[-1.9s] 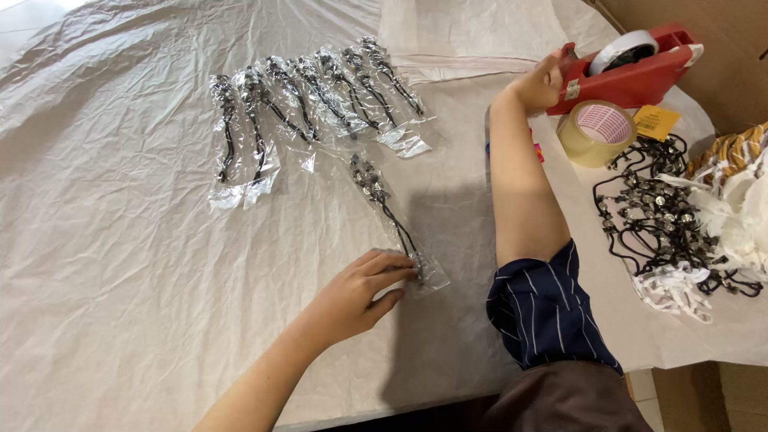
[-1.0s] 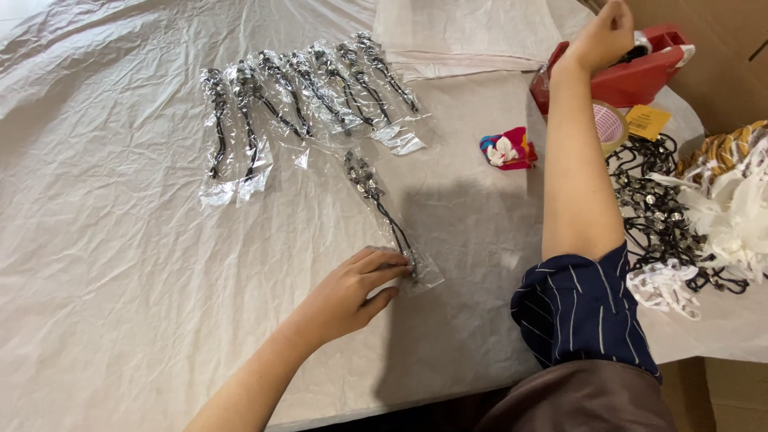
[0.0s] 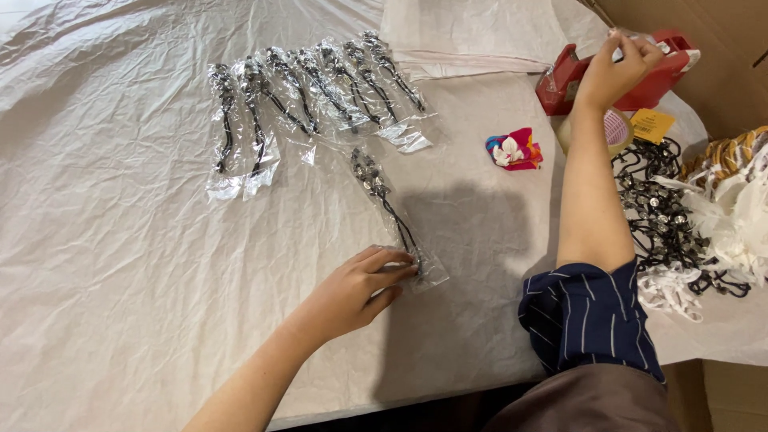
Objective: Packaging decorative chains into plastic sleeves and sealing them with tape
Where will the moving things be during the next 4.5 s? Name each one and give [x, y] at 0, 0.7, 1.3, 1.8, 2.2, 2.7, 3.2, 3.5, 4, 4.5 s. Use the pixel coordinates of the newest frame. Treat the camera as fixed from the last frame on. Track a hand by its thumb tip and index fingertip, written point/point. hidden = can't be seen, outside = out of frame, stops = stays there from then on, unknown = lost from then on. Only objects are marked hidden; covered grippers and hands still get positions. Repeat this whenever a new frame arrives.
right hand: [619, 31]/[607, 38] [606, 54]/[605, 41] [595, 60]/[591, 55] [598, 61]/[593, 60] [598, 74]/[586, 62] [599, 48]/[602, 48] [593, 53]/[587, 44] [568, 41]/[567, 38] [546, 61]/[555, 47] [559, 56]/[538, 61]

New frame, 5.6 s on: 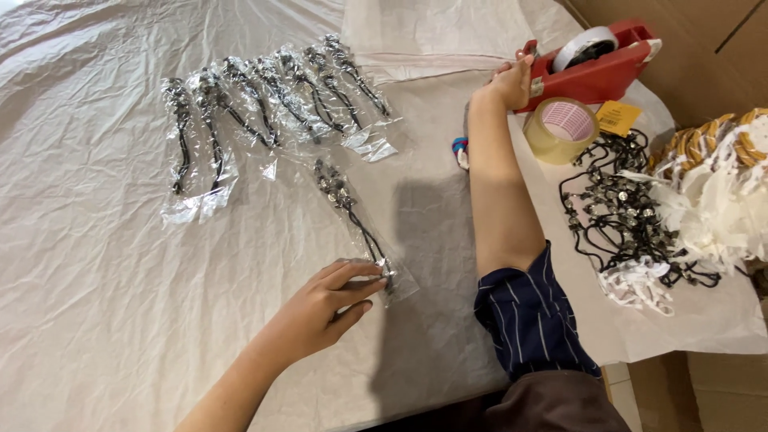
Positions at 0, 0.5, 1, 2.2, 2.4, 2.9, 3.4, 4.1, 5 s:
red tape dispenser: [588, 65] [588, 65] [588, 65] [587, 55] [578, 21] [443, 51] [447, 69] [440, 74] [440, 74]
right hand: [526, 56]/[521, 49] [524, 57]/[514, 53] [484, 71]/[490, 61] [556, 53]/[568, 38] [581, 26]/[592, 6] [460, 56]/[465, 38] [485, 112]/[474, 75] [480, 64]/[470, 112] [473, 66]/[473, 75]

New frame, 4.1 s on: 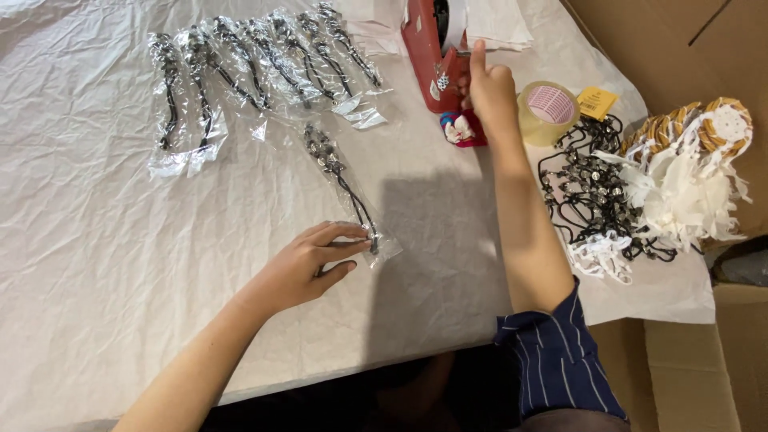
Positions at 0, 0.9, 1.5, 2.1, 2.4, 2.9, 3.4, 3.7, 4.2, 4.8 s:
right hand: [476, 41]/[463, 89] [468, 44]/[468, 53] [470, 53]/[473, 64] [483, 52]/[461, 70] [467, 60]/[459, 72] [465, 63]/[457, 74] [470, 60]/[459, 76] [477, 59]/[465, 78] [477, 55]/[463, 79] [472, 62]/[462, 80]

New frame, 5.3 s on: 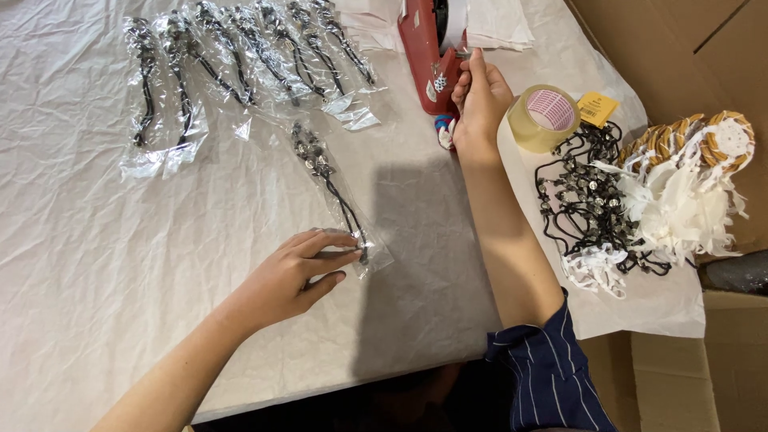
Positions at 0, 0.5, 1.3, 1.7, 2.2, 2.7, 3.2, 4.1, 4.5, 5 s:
small piece of clear tape: hidden hidden hidden hidden hidden hidden [460, 39] [366, 219] [368, 208] [365, 205]
left hand: [342, 275]/[361, 257] [342, 274]/[360, 256] [342, 273]/[359, 256] [341, 273]/[358, 257] [343, 277]/[359, 259] [345, 275]/[363, 257] [341, 274]/[359, 257] [352, 259]/[356, 256] [356, 243]/[355, 226] [359, 229]/[355, 192]
right hand: [477, 49]/[465, 69] [472, 58]/[461, 77] [475, 51]/[464, 72] [471, 60]/[460, 76] [468, 62]/[459, 74] [457, 72]/[447, 84] [536, 43]/[466, 35] [383, 244]/[367, 216] [381, 244]/[367, 206] [387, 237]/[370, 203]

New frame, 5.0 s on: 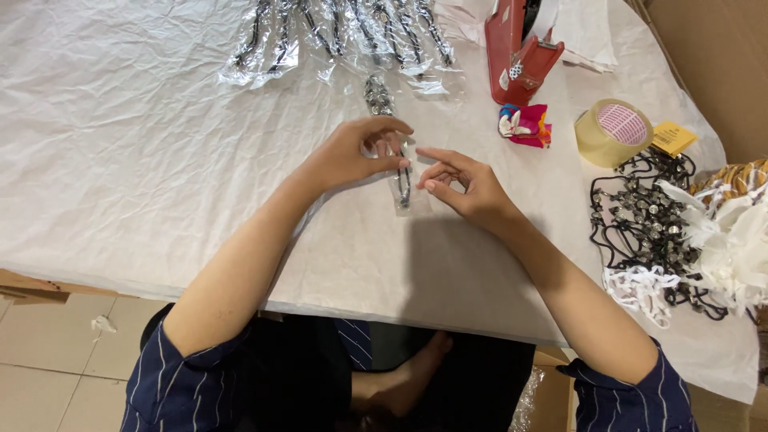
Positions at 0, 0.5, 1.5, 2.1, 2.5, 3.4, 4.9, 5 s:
black chain in clear plastic sleeve: [390, 144] [394, 145] [397, 145] [398, 145] [417, 177] stops
small piece of clear tape: [415, 149] [427, 152] [467, 153] [421, 178] [420, 164] [424, 157] hidden hidden
left hand: [405, 168]/[410, 134] [419, 162]/[418, 159] [404, 171]/[398, 164] [396, 186]/[394, 178] [407, 217]/[407, 204] [409, 187]/[404, 167] [407, 207]/[414, 180] [406, 207]/[413, 180]
right hand: [428, 185]/[420, 148] [438, 171]/[427, 143] [468, 152]/[472, 137] [434, 187]/[432, 138] [442, 183]/[438, 132] [424, 190]/[449, 123] [430, 216]/[446, 136] [422, 219]/[432, 143]

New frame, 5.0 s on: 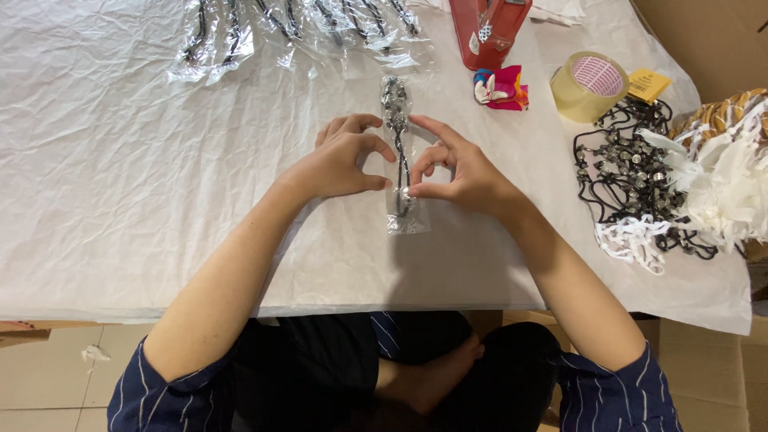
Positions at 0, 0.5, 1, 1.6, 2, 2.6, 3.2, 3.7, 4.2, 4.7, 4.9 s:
small piece of clear tape: hidden hidden hidden hidden [423, 157] [414, 162] [415, 142] [421, 156] [420, 162] [407, 173] [404, 175]
left hand: [391, 189]/[394, 160] [396, 191]/[396, 161] [395, 196]/[398, 162] [398, 223]/[390, 218] [398, 213]/[404, 215] [398, 203]/[398, 182] [403, 161]/[406, 160] [395, 189]/[392, 178] [398, 203]/[387, 179] stops
right hand: [408, 199]/[409, 118] [404, 202]/[403, 128] [413, 200]/[412, 119] [420, 173]/[413, 118] [426, 156]/[425, 145] [424, 165]/[418, 155] [421, 157]/[421, 134] [420, 177]/[421, 145] [421, 174]/[422, 153] [407, 177]/[414, 171] [405, 178]/[412, 173]

